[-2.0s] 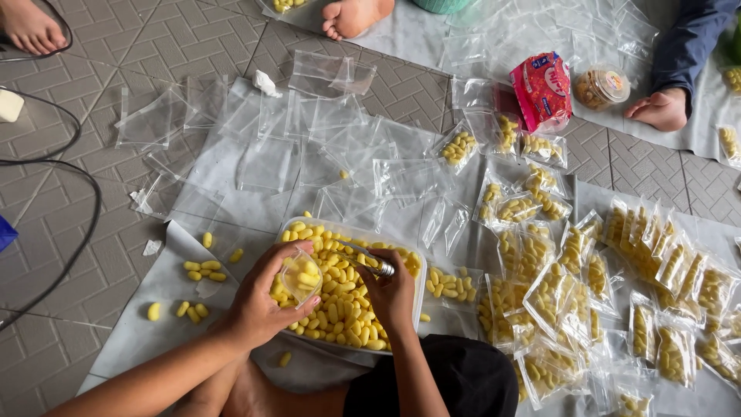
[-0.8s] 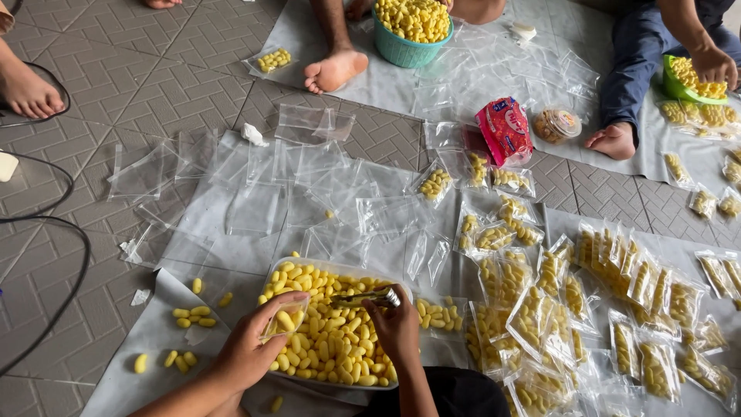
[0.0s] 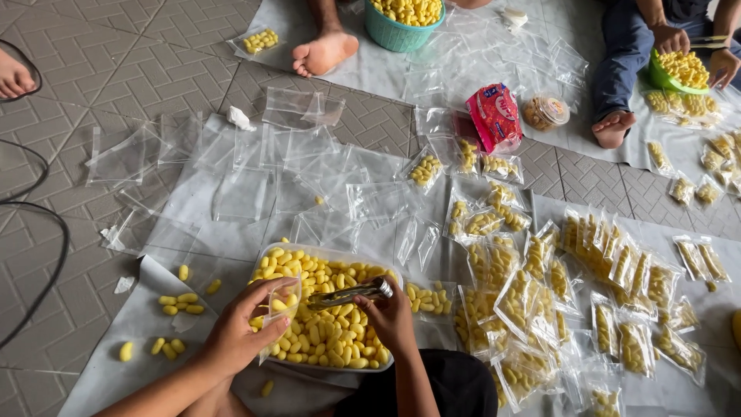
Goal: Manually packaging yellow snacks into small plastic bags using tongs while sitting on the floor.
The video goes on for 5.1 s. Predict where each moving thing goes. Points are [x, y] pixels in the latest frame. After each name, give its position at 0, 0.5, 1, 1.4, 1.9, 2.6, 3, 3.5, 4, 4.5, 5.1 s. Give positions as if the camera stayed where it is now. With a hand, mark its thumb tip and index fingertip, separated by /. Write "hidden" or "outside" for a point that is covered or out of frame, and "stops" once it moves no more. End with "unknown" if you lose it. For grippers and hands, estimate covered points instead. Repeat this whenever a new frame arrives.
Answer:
metal tongs: [351, 294] [405, 281] [386, 280] [357, 281] [365, 289] [372, 281] [366, 297] [387, 299] [368, 313] [380, 298] [381, 288]
small clear plastic bag: [281, 301] [285, 307] [290, 306] [291, 302] [282, 308] [283, 296] [285, 307] [303, 319] [282, 362] [282, 358] [292, 327]
left hand: [288, 318]/[294, 281] [286, 319]/[299, 289] [289, 317]/[303, 288] [297, 317]/[303, 284] [293, 314]/[299, 276] [287, 308]/[295, 273] [292, 313]/[303, 285] [307, 334]/[315, 280] [307, 346]/[321, 306] [310, 330]/[320, 312] [294, 314]/[298, 292]
right hand: [353, 298]/[364, 287] [434, 292]/[425, 275] [415, 292]/[406, 276] [356, 283]/[366, 279] [396, 298]/[385, 282] [385, 286]/[394, 275] [402, 300]/[394, 281] [418, 296]/[406, 286] [393, 304]/[380, 296] [408, 296]/[399, 286] [391, 288]/[411, 277]

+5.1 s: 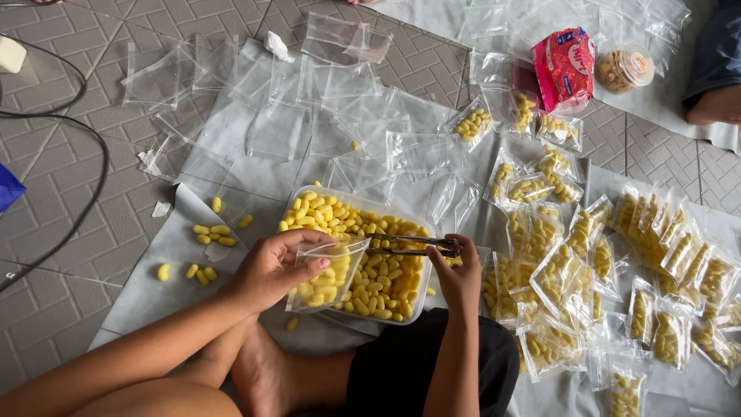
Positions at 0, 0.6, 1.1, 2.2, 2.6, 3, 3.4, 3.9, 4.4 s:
small clear plastic bag: [325, 275] [322, 282] [330, 275] [327, 245] [581, 269] [559, 287] stops
small clear plastic bag: [453, 200] [453, 200] [453, 200] [453, 200] [453, 200] [453, 200] [453, 200] [453, 200] [319, 262]
left hand: [328, 261]/[333, 240] [322, 261]/[328, 257] [335, 272]/[341, 262] [301, 229]/[303, 209] [259, 220]/[266, 187] [258, 215]/[271, 195] [251, 215]/[268, 198] [259, 222]/[270, 197] [305, 300]/[301, 201]
right hand: [425, 247]/[446, 238] [357, 279]/[358, 257] [355, 268]/[355, 270] [339, 270]/[342, 269] [560, 282]/[552, 285] [528, 277]/[513, 283] [480, 229]/[462, 223] [496, 231]/[483, 222] [361, 264]/[355, 260]

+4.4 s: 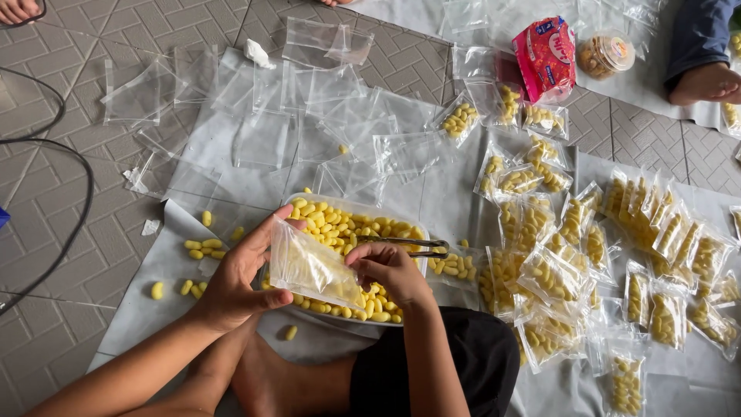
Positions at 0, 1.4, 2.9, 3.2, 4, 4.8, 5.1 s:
metal tongs: [403, 247] [383, 232] [428, 234] [391, 231] [414, 239] [404, 250] [352, 284]
small clear plastic bag: [313, 266] [311, 264] [315, 258] [316, 255] [295, 268] [301, 276] [313, 296]
left hand: [298, 307]/[289, 207] [312, 297]/[311, 230] [320, 296]/[315, 223] [319, 292]/[315, 220] [295, 292]/[309, 215] [297, 299]/[319, 221] [317, 315]/[335, 226]
right hand: [355, 266]/[349, 262] [389, 235]/[399, 228] [470, 249]/[457, 229] [390, 242]/[405, 225] [456, 246]/[442, 226] [440, 254]/[434, 236] [349, 302]/[357, 267]

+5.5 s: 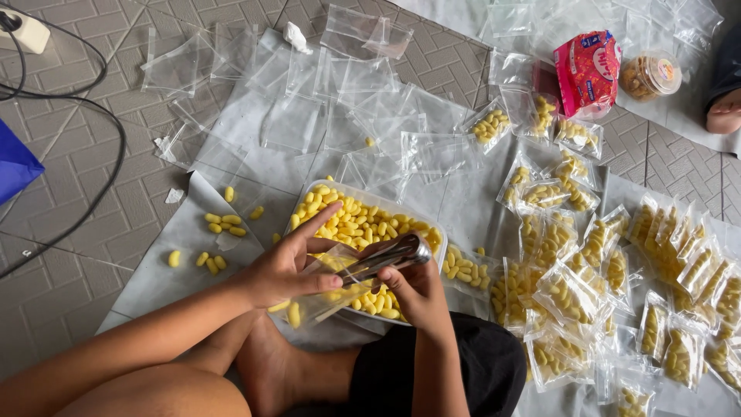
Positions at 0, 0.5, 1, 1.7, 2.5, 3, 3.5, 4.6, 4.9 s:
metal tongs: [382, 259] [418, 240] [405, 236] [404, 254] [395, 246] [397, 248] [463, 216] [451, 226] [484, 250]
small clear plastic bag: [318, 292] [357, 237] [359, 230] [355, 239] [305, 192] [290, 190] [315, 195] [330, 206] [330, 218]
left hand: [334, 281]/[335, 201] [325, 241]/[331, 243] [320, 242]/[325, 212] [317, 238]/[325, 227] [266, 193]/[272, 188] [268, 195]/[276, 191] [283, 202]/[289, 202] [291, 212]/[299, 212] [291, 213]/[300, 219]
right hand: [377, 269]/[380, 254] [454, 246]/[451, 235] [439, 249]/[440, 236] [428, 268]/[428, 252] [394, 260]/[410, 241] [399, 257]/[413, 245] [501, 249]/[487, 242] [491, 248]/[479, 240] [525, 268]/[507, 254]

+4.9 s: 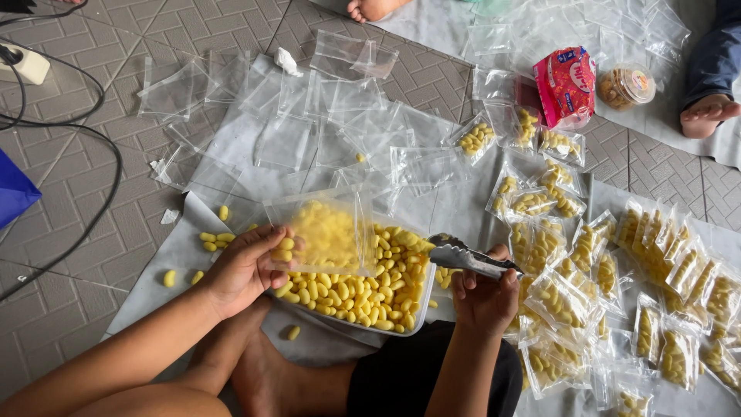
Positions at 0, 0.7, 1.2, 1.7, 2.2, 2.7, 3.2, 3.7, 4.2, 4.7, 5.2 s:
metal tongs: [472, 257] [466, 272] [452, 272] [455, 287] [449, 308] [399, 261] [382, 265] [394, 263] [393, 265] [385, 264] [438, 261]
small clear plastic bag: [321, 232] [315, 237] [323, 245] [328, 256] [321, 269] [347, 252] [339, 264] [333, 256] [334, 259] [333, 257] [312, 223]
left hand: [282, 229]/[291, 234] [278, 224]/[283, 230] [282, 229]/[286, 235] [284, 233]/[287, 241] [285, 239]/[290, 247] [309, 248]/[316, 245] [305, 255]/[306, 250] [302, 245]/[303, 245] [304, 247]/[302, 247] [303, 248]/[301, 245] [280, 219]/[279, 219]
right hand: [513, 272]/[495, 260] [511, 282]/[494, 274] [497, 281]/[487, 273] [486, 303]/[487, 291] [470, 331]/[481, 306] [426, 270]/[427, 261] [410, 273]/[411, 261] [416, 271]/[422, 260] [418, 275]/[421, 264] [405, 274]/[412, 263] [458, 264]/[463, 267]

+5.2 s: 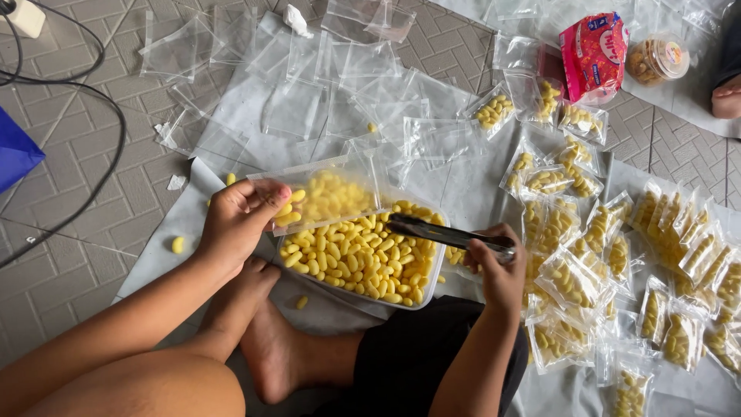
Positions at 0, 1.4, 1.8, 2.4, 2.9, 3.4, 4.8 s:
metal tongs: [452, 236] [458, 229] [461, 240] [385, 214] [398, 237] [402, 228] [387, 232]
small clear plastic bag: [324, 193] [335, 206] [332, 217] [318, 206] [327, 221] [330, 215] [335, 224]
left hand: [292, 188]/[291, 188] [298, 197]/[298, 199] [301, 204]/[301, 202] [292, 195]/[292, 198] [295, 202]/[295, 205] [295, 199]/[295, 202] [302, 208]/[305, 201]
right hand: [472, 241]/[477, 244] [495, 246]/[494, 236] [498, 252]/[493, 245] [409, 227]/[410, 226] [419, 249]/[431, 241] [424, 249]/[438, 233] [409, 249]/[421, 231]

